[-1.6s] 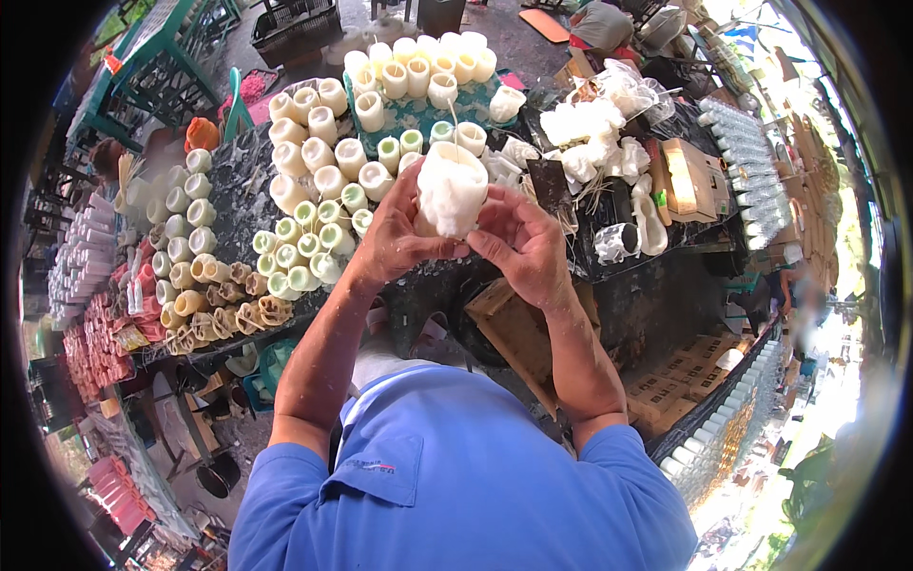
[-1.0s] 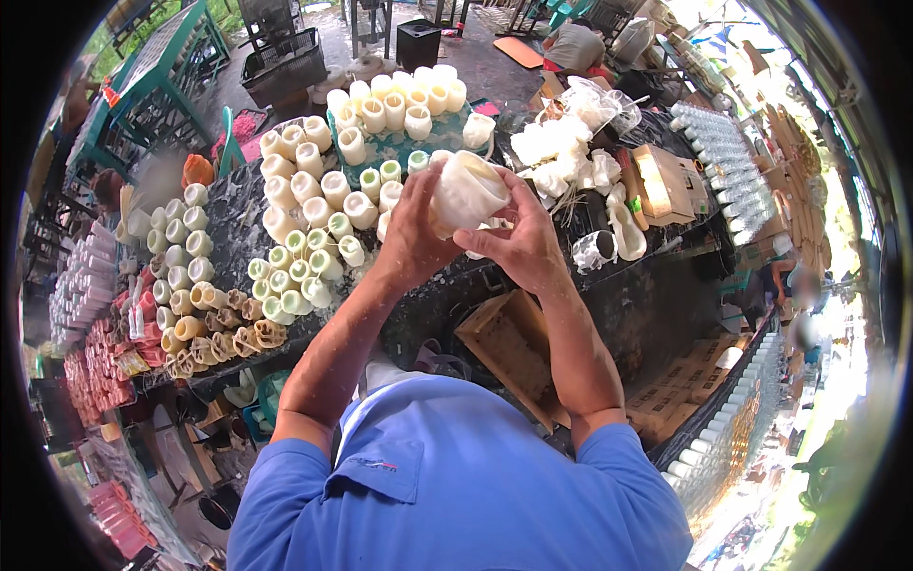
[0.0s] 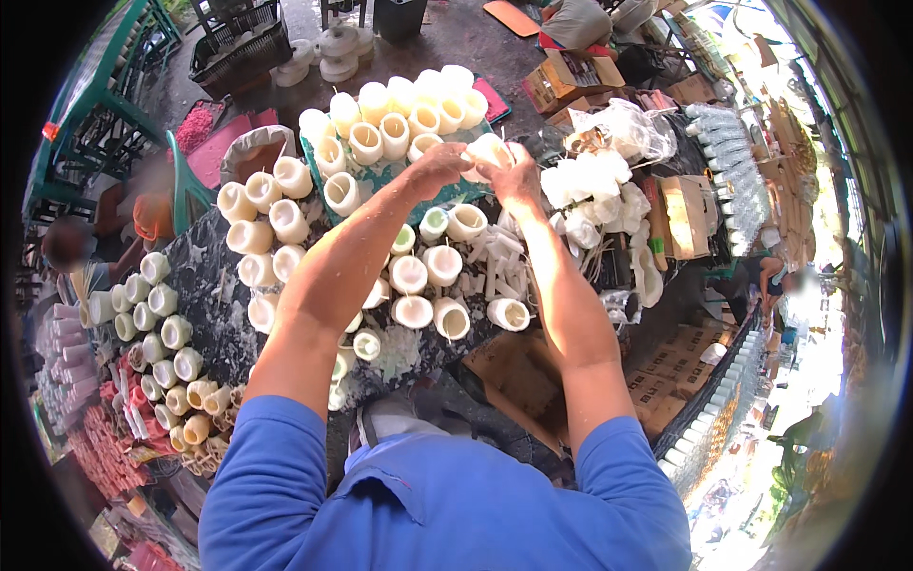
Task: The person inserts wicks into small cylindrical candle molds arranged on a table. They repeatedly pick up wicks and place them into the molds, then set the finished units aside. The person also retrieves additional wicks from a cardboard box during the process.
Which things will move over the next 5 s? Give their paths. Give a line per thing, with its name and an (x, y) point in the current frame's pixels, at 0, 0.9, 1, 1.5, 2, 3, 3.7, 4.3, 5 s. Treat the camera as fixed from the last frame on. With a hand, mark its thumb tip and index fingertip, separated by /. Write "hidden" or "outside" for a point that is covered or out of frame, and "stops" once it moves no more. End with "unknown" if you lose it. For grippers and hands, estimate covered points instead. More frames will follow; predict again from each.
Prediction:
white sculpted candle mold: (488, 154) (474, 170) stops
white cylindrical candle mold with wick: (424, 147) (427, 155) (428, 152) (434, 345) stops
left hand: (471, 164)/(472, 155) (424, 173)/(422, 159) (425, 163)/(422, 162) (420, 367)/(421, 351) (431, 364)/(434, 357) (430, 365)/(433, 354) (436, 397)/(436, 390) (486, 377)/(479, 358) (488, 367)/(474, 350)
right hand: (478, 164)/(498, 148) (479, 194)/(503, 180) (488, 211)/(509, 195) (468, 377)/(472, 368) (502, 290)/(503, 288) (511, 237)/(513, 229) (561, 337)/(566, 328) (514, 379)/(526, 389) (504, 387)/(520, 397)

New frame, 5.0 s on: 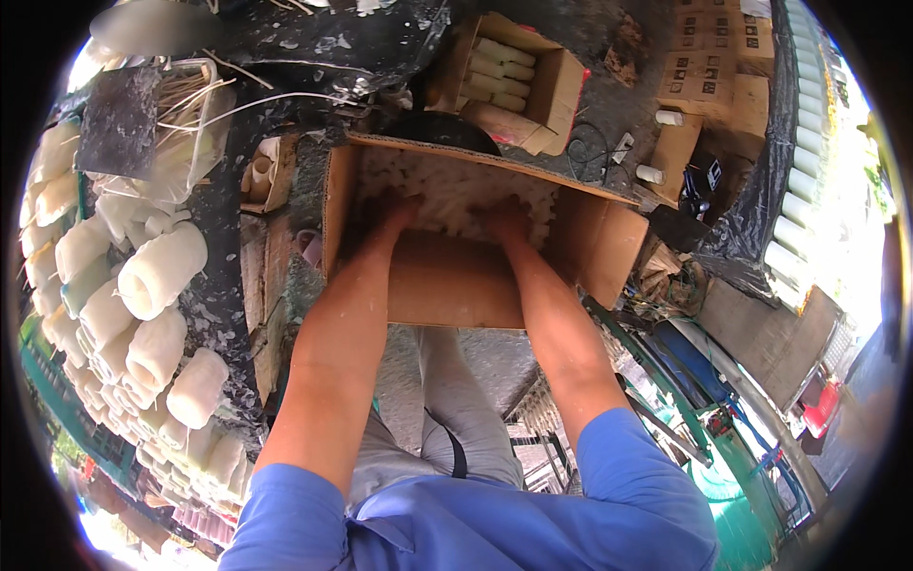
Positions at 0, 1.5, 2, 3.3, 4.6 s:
handful of small white wax chunks: hidden (422, 221) (419, 218) (269, 357) (201, 385)
left hand: (424, 201)/(395, 192) (400, 203)/(383, 187) (394, 199)/(401, 192) (276, 396)/(242, 342) (213, 415)/(205, 409)
right hand: (470, 207)/(513, 196) (390, 191)/(394, 174) (382, 185)/(385, 170) (289, 310)/(254, 310) (198, 400)/(190, 380)

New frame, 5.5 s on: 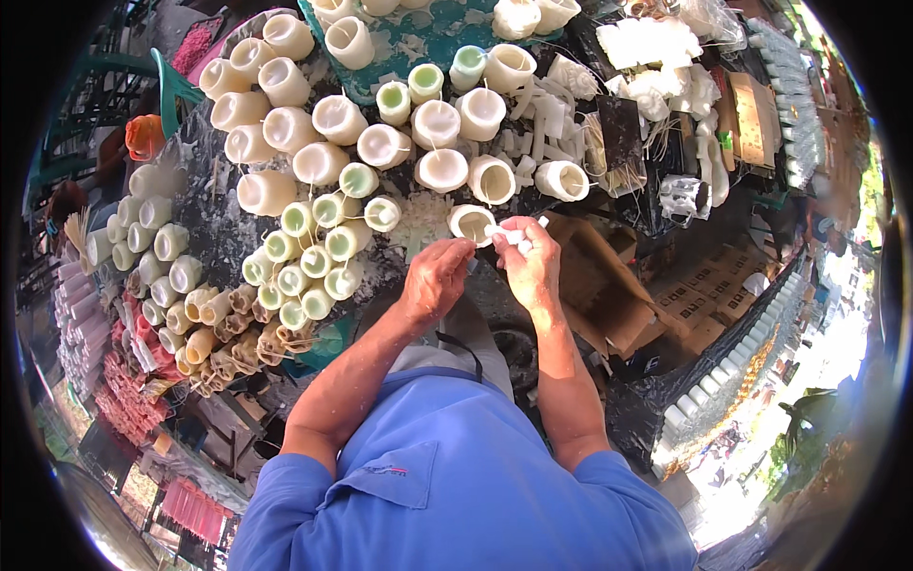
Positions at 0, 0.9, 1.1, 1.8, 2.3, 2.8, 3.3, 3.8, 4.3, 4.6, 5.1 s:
handful of small white wax chunks: (515, 237) (495, 250) (507, 251) (518, 237) (506, 241) (497, 251) hidden hidden hidden hidden hidden
small white wax block: hidden hidden hidden hidden hidden hidden (526, 161) (526, 161) (522, 224) (475, 219) (527, 215)
left hand: (467, 253)/(470, 244) (461, 223)/(462, 214) (460, 246)/(463, 235) (465, 256)/(467, 247) (461, 238)/(463, 229) (461, 237)/(460, 228) (475, 256)/(480, 249) (470, 251)/(470, 241) (460, 242)/(460, 230) (443, 243)/(442, 218) (452, 244)/(464, 199)
right hand: (491, 244)/(500, 231) (473, 247)/(484, 224) (487, 242)/(475, 222) (507, 238)/(508, 227) (491, 242)/(491, 230) (488, 260)/(491, 243) (491, 229)/(484, 213) (512, 194)/(517, 179) (506, 227)/(509, 223) (481, 228)/(482, 216) (521, 217)/(526, 215)

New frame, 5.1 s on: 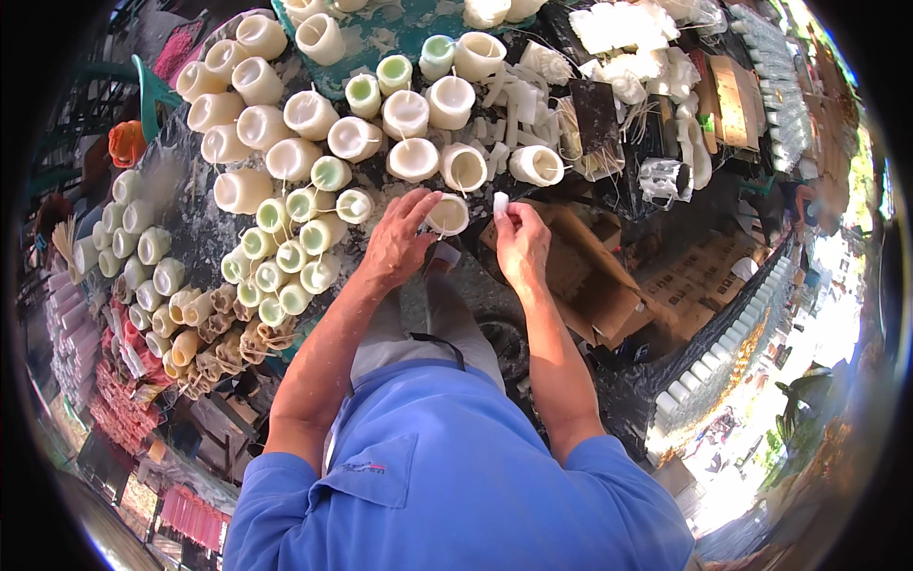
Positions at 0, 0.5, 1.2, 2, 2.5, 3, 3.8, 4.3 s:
long white wax strip: hidden hidden hidden (518, 181) (451, 286) (432, 281) (430, 228) (429, 303)
left hand: (427, 239)/(437, 193) (431, 234)/(449, 199) (425, 253)/(422, 217) (448, 246)/(435, 211) (442, 290)/(442, 281) (420, 287)/(418, 270) (410, 226)/(412, 207) (431, 295)/(437, 297)
right hand: (496, 210)/(502, 207) (513, 138)/(518, 139) (516, 107)/(521, 102) (528, 197)/(523, 199) (453, 293)/(450, 284) (443, 293)/(446, 279) (448, 247)/(456, 234) (453, 302)/(447, 266)

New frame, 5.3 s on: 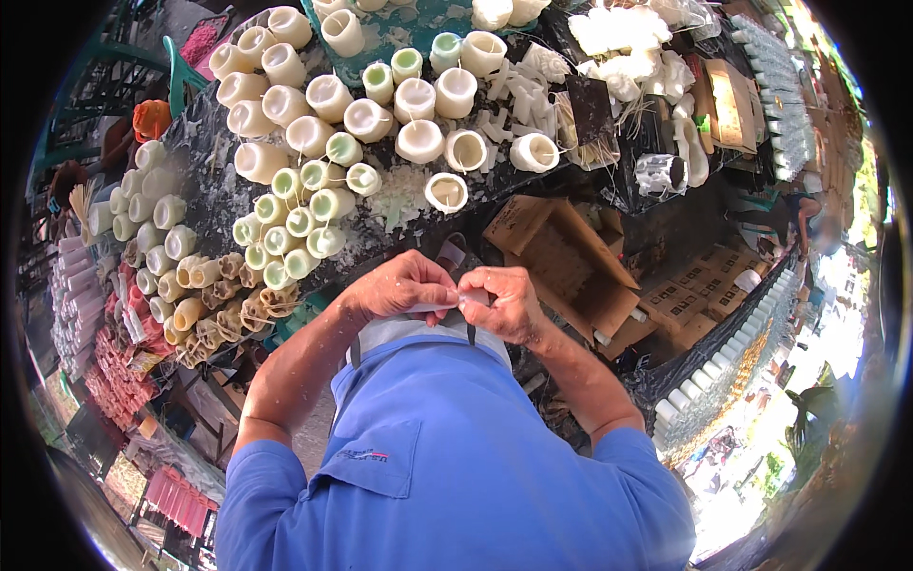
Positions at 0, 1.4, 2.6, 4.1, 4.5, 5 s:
long white wax strip: (448, 303) (451, 189) (479, 225) (394, 242) (399, 241) (401, 240)
dark flat metal scraper plate: (591, 110) (591, 110) (591, 110) (571, 176) (410, 241) (410, 241)
left hand: (454, 298)/(452, 308) (428, 202)/(417, 171) (433, 240)/(430, 221) (397, 240)/(403, 253) stops
right hand: (464, 306)/(461, 291) (470, 200)/(474, 199) (481, 240)/(474, 231) (557, 184)/(573, 175) (418, 248)/(422, 247) (418, 250)/(415, 246)

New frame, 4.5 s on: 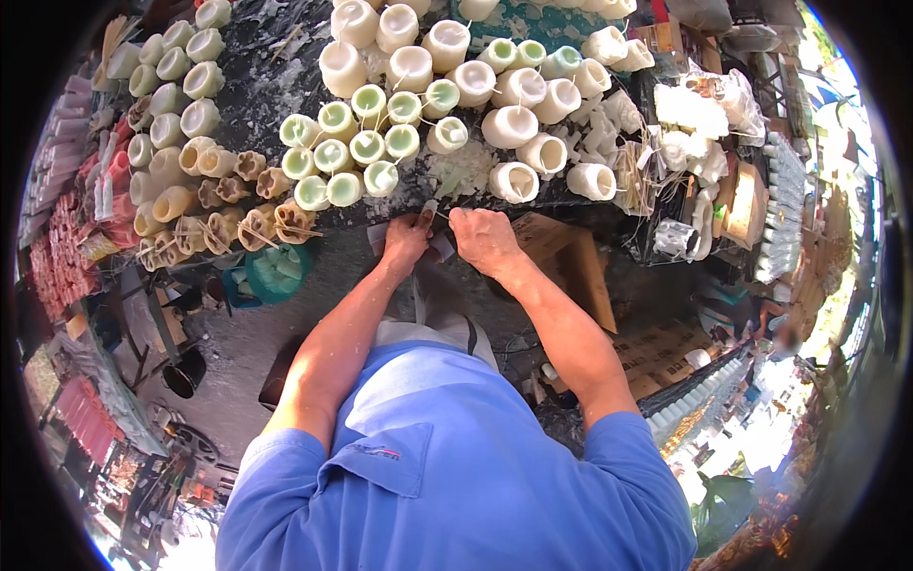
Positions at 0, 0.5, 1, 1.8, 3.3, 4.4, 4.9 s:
long white wax strip: (428, 213) (429, 213) (419, 234) (508, 223) (510, 181) stops
dark flat metal scraper plate: (444, 216) (443, 216) (554, 195) (588, 131) stops
left hand: (430, 210)/(431, 229) (429, 209)/(431, 224) (425, 227)/(423, 227) (501, 216)/(500, 217) (498, 177)/(516, 160) (485, 178)/(509, 165) (496, 191)/(514, 171)
right hand: (457, 224)/(462, 225) (455, 227)/(455, 222) (563, 204)/(571, 202) (516, 232)/(513, 227) (522, 210)/(530, 194) (498, 202)/(526, 179) (534, 189)/(543, 182)

